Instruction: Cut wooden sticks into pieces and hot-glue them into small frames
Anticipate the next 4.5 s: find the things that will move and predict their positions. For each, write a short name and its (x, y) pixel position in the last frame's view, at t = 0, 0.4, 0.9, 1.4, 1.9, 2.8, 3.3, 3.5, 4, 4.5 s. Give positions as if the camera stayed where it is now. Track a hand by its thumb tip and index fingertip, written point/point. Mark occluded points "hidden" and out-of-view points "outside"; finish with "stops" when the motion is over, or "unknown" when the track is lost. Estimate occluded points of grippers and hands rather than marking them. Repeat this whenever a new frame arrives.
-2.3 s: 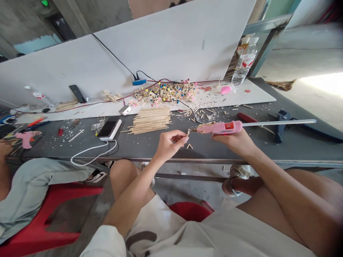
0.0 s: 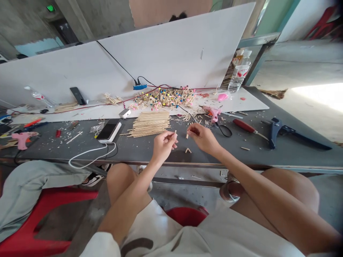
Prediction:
short wooden stick piece: (175, 133) (179, 134) (181, 135) (183, 137) stops
short wooden stick piece: (188, 133) (184, 140) (184, 140) (185, 140) stops
left hand: (178, 134)/(178, 137) (183, 136)/(182, 139) (183, 138)/(184, 140) (185, 139)/(184, 141) stops
right hand: (188, 133)/(187, 134) (186, 140)/(187, 141) (184, 145)/(185, 144) (185, 144)/(183, 144) (189, 140)/(188, 138) (188, 141)/(187, 139) stops

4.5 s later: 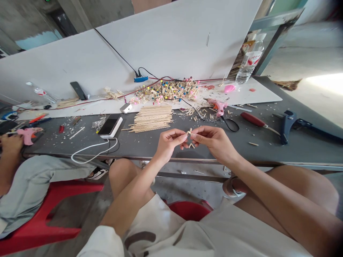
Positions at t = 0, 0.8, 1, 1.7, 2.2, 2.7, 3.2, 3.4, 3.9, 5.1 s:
short wooden stick piece: (188, 132) (189, 133) (189, 133) (189, 134) (188, 134) (197, 140) (193, 146) stops
short wooden stick piece: (190, 133) (191, 135) (191, 135) (191, 136) (191, 134) (199, 139) (196, 146) stops
left hand: (188, 136)/(187, 137) (188, 136)/(188, 138) (188, 136)/(188, 138) (188, 137)/(187, 139) (181, 129)/(187, 136) (190, 149)/(194, 143) (185, 148)/(188, 145) (185, 148)/(188, 145) (184, 150)/(188, 144) (191, 148)/(194, 148)
right hand: (192, 136)/(191, 136) (194, 134)/(192, 137) (194, 134)/(192, 138) (194, 134)/(192, 138) (193, 136)/(192, 141) (200, 141)/(202, 146) (197, 147)/(201, 153) (196, 147)/(200, 153) (199, 150)/(197, 148) (198, 148)/(194, 148)

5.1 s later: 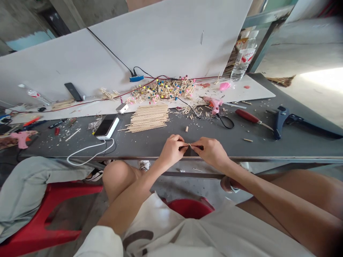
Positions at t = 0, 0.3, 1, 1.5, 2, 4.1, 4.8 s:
left hand: (188, 146)/(190, 146) (186, 147)/(190, 146) (187, 146)/(189, 146) (187, 146)/(190, 146) (188, 147)/(189, 149) (161, 127)/(162, 121) (185, 146)/(193, 147)
right hand: (194, 146)/(191, 146) (194, 148)/(191, 146) (195, 147)/(190, 146) (195, 147)/(191, 147) (190, 140)/(188, 142) unknown

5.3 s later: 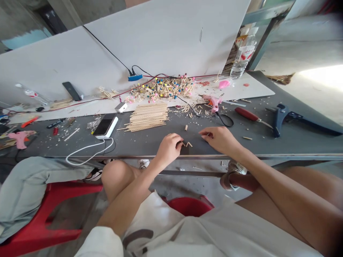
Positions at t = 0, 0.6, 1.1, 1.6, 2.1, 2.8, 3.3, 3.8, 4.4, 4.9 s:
left hand: (181, 142)/(185, 142) (189, 135)/(191, 132) (156, 119)/(160, 116) (187, 147)/(189, 146) (186, 145)/(190, 145) (184, 148)/(187, 140) (185, 145)/(188, 146) stops
right hand: (205, 137)/(199, 135) (201, 138)/(190, 134) (208, 130)/(202, 128) (195, 145)/(191, 144) (195, 145)/(190, 146) stops

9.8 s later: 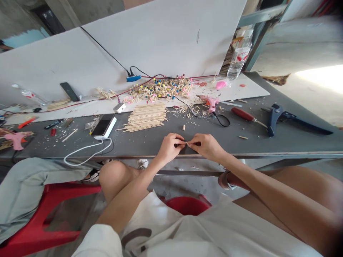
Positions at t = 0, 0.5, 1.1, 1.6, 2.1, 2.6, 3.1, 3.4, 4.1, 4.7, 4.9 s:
left hand: (185, 144)/(188, 144) (185, 144)/(188, 145) (185, 144)/(188, 145) (185, 144)/(188, 145) (183, 143)/(187, 143) (179, 141)/(182, 141) (178, 142)/(182, 141) (179, 144)/(184, 142) (178, 145)/(185, 141) (182, 146)/(187, 144) (182, 146)/(187, 145)

